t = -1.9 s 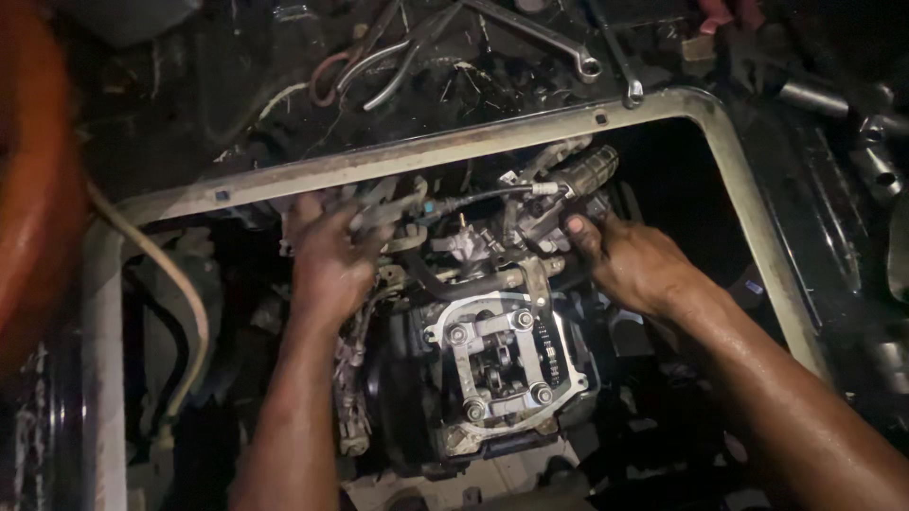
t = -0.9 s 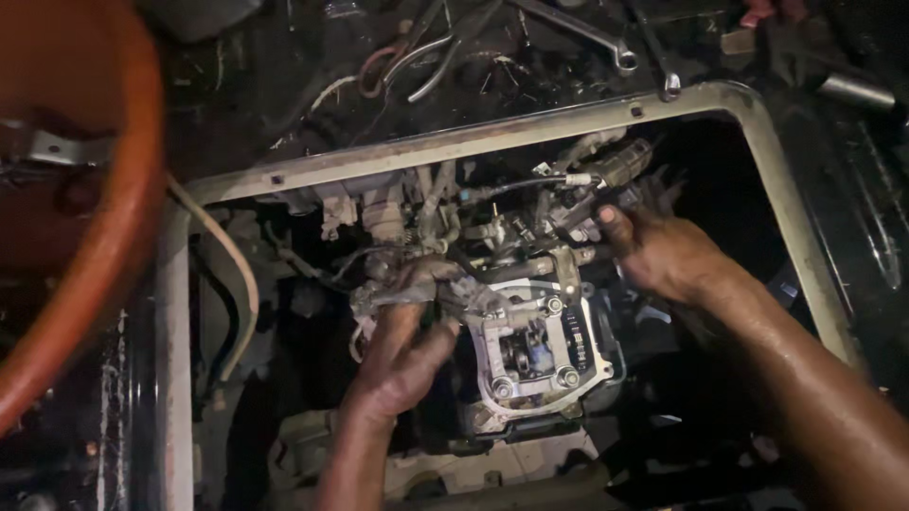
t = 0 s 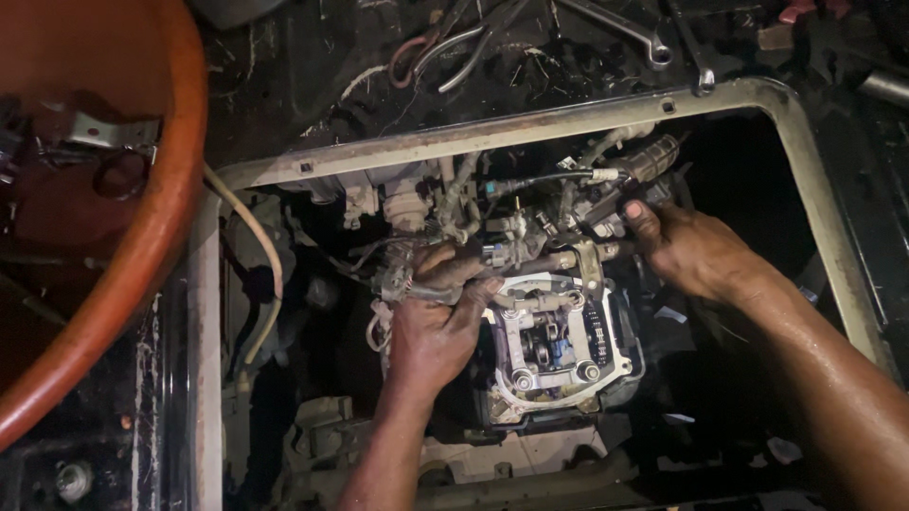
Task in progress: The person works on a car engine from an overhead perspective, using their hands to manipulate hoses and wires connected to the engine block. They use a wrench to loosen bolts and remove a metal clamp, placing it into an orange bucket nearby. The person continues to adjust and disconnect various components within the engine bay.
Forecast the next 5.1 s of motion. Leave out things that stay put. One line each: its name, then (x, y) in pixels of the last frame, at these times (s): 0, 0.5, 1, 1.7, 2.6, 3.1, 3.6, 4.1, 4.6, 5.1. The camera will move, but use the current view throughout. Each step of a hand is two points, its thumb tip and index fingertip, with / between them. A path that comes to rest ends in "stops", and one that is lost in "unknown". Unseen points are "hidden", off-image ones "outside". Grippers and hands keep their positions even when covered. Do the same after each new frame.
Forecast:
grey wiring harness with connectors: (433, 277) (370, 265) (375, 251) (396, 179) (457, 196) (416, 194) (441, 193) (432, 201) (484, 204) (555, 263)
left hand: (493, 285)/(480, 269) (319, 246)/(342, 235) (400, 239)/(403, 235) (412, 177)/(385, 166) (484, 138)/(472, 122) (417, 189)/(373, 185) (419, 216)/(418, 196) (414, 215)/(411, 200) (459, 229)/(445, 199) (547, 301)/(525, 242)
right hand: (638, 208)/(646, 238) (630, 204)/(637, 238) (635, 202)/(643, 223) (631, 198)/(642, 208) (629, 201)/(640, 212) (630, 205)/(646, 217) (619, 201)/(655, 170) (540, 314)/(541, 216) (661, 224)/(651, 159) (695, 171)/(695, 161)

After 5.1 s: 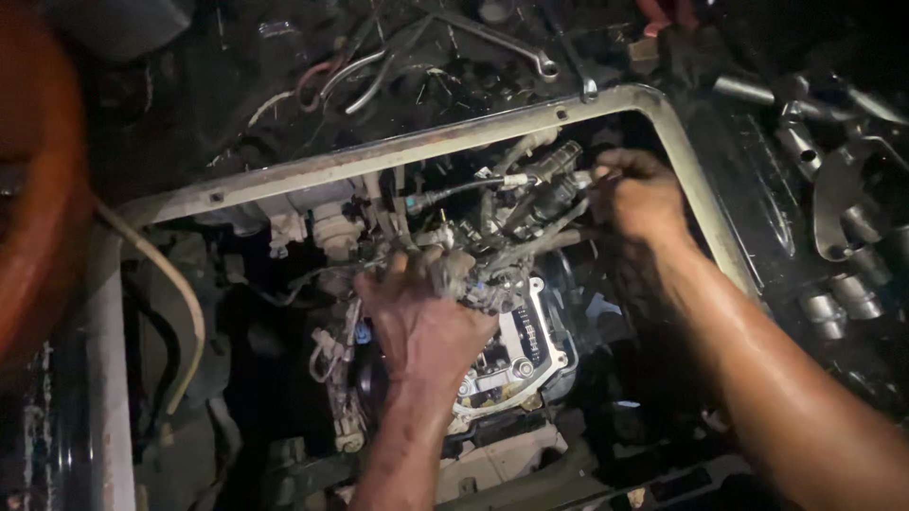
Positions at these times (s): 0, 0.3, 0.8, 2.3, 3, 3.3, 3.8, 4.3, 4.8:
grey wiring harness with connectors: (483, 267) (485, 266) (488, 253) (477, 242) (465, 232) (458, 240) (467, 238) stops
left hand: (478, 304)/(449, 249) (512, 277)/(445, 260) (500, 280)/(451, 255) (483, 274)/(444, 248) (487, 267)/(431, 251) (481, 270)/(433, 280) (490, 265)/(444, 271) (474, 283)/(435, 300) (489, 277)/(447, 294)
right hand: (598, 167)/(598, 158) (585, 174)/(582, 169) (573, 162)/(574, 162) (589, 158)/(563, 155) (587, 168)/(564, 175) (587, 167)/(561, 170) (567, 188)/(568, 165) (552, 189)/(563, 166) (554, 189)/(578, 165)

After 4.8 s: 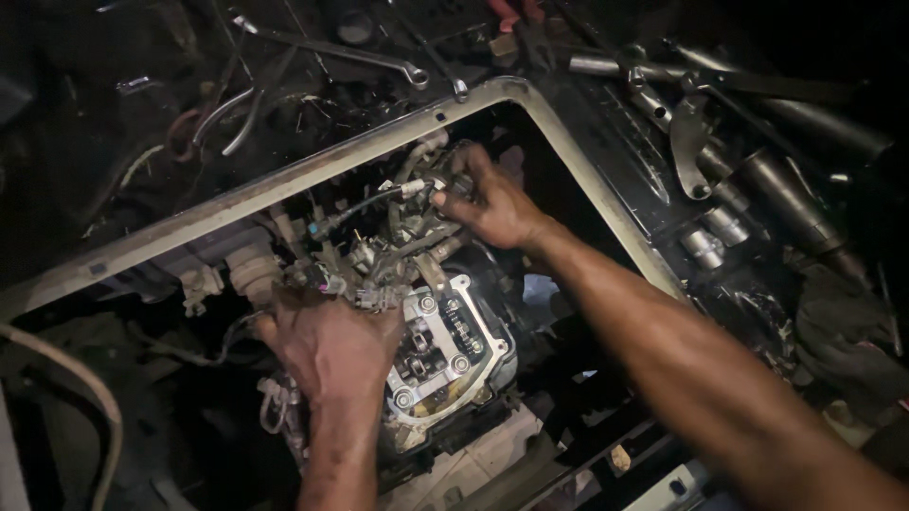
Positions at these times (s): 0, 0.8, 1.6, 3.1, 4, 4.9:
grey wiring harness with connectors: (372, 273) (362, 280) (349, 291) (346, 284) (355, 285) (274, 293)
thin black hose with blue clip: (361, 203) (361, 203) (339, 221) (341, 221) (355, 218) (343, 225)
left hand: (398, 306)/(360, 335) (378, 315)/(344, 273) (382, 304)/(338, 270) (350, 332)/(319, 276) (355, 326)/(323, 239) (268, 302)/(247, 294)
right hand: (437, 202)/(457, 171) (417, 259)/(420, 226) (388, 211)/(366, 199) (394, 223)/(378, 217) (406, 210)/(388, 212) (397, 217)/(390, 214)

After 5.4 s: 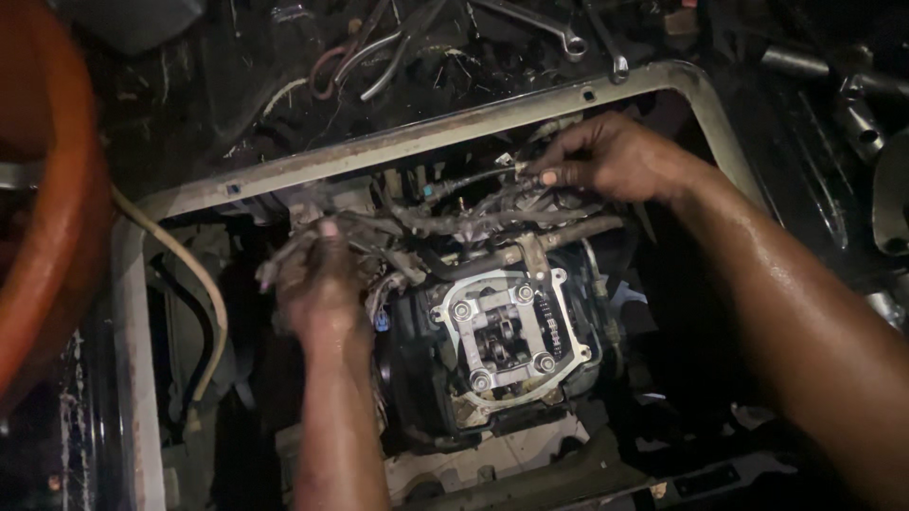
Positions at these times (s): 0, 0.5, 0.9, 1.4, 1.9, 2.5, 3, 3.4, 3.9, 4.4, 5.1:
grey wiring harness with connectors: (384, 227) (370, 242) (387, 240) (378, 235) (372, 233) (411, 232) (412, 215) (439, 225) (468, 217) (503, 205) (505, 212)
left hand: (329, 232)/(328, 232) (321, 249)/(328, 241) (426, 276)/(414, 255) (364, 251)/(368, 238) (369, 272)/(359, 243) (413, 235)/(410, 220) (389, 205)/(391, 198) (446, 256)/(449, 229) (467, 189)/(464, 183) (477, 168)/(475, 152) (476, 170)/(469, 151)
right hand: (544, 179)/(534, 177) (543, 182)/(535, 176) (544, 184)/(534, 180) (544, 185)/(533, 178) (546, 183)/(535, 178) (546, 180)/(534, 174) (545, 189)/(535, 183) (545, 184)/(536, 183) (546, 184)/(538, 182) (537, 187)/(534, 166) (579, 163)/(552, 135)

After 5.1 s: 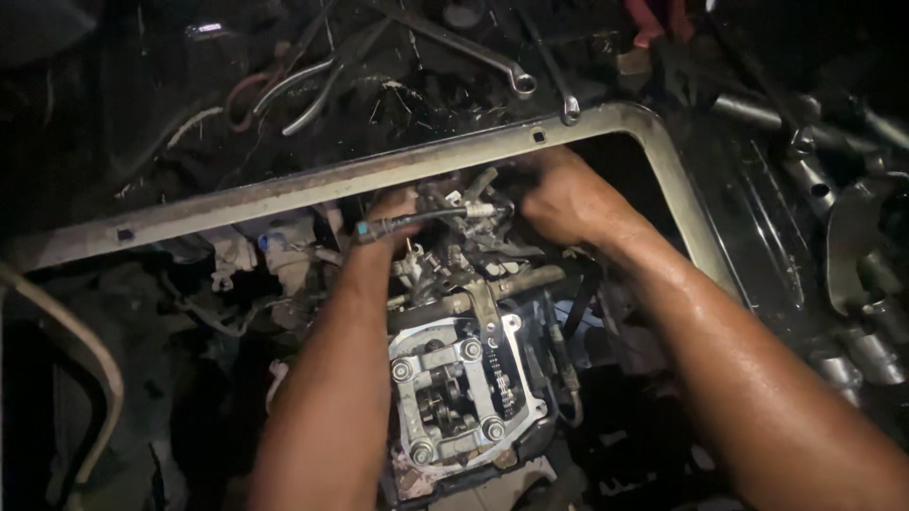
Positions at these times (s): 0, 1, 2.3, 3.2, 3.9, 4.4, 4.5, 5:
grey wiring harness with connectors: (462, 238) (451, 238) (443, 238) (419, 250) (445, 244) (468, 239) (471, 243) (468, 247)
left hand: (430, 193)/(423, 171) (406, 212)/(402, 185) (415, 222)/(388, 188) (407, 275)/(391, 248) (422, 226)/(416, 216) (434, 174)/(433, 170) (437, 167)/(432, 162) (436, 156)/(430, 148)
right hand: (538, 199)/(509, 165) (543, 220)/(528, 183) (537, 208)/(512, 159) (534, 219)/(519, 167) (542, 232)/(527, 209) (541, 215)/(519, 165) (544, 216)/(522, 165) (548, 220)/(531, 195)

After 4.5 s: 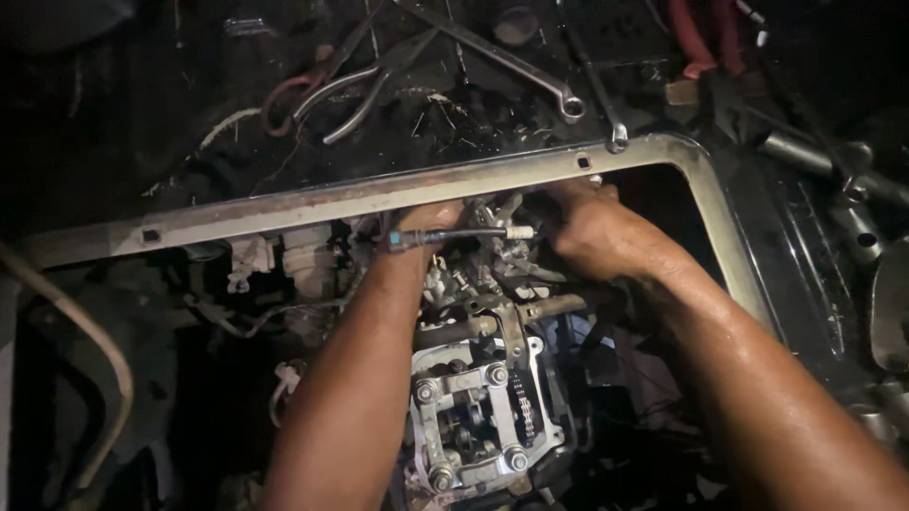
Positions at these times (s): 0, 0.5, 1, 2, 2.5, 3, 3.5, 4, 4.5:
left hand: (461, 176)/(455, 171) (461, 165)/(454, 156) (456, 161)/(448, 153) (453, 191)/(452, 184) (454, 185)/(449, 174) (454, 186)/(449, 172) (442, 177)/(475, 186) (461, 181)/(467, 190) (439, 236)/(434, 229)
right hand: (571, 237)/(552, 183) (574, 241)/(558, 214) (568, 230)/(557, 200) (558, 227)/(547, 196) (574, 230)/(561, 187) (585, 241)/(584, 229) (561, 229)/(549, 179) (564, 229)/(553, 186) (562, 242)/(549, 221)

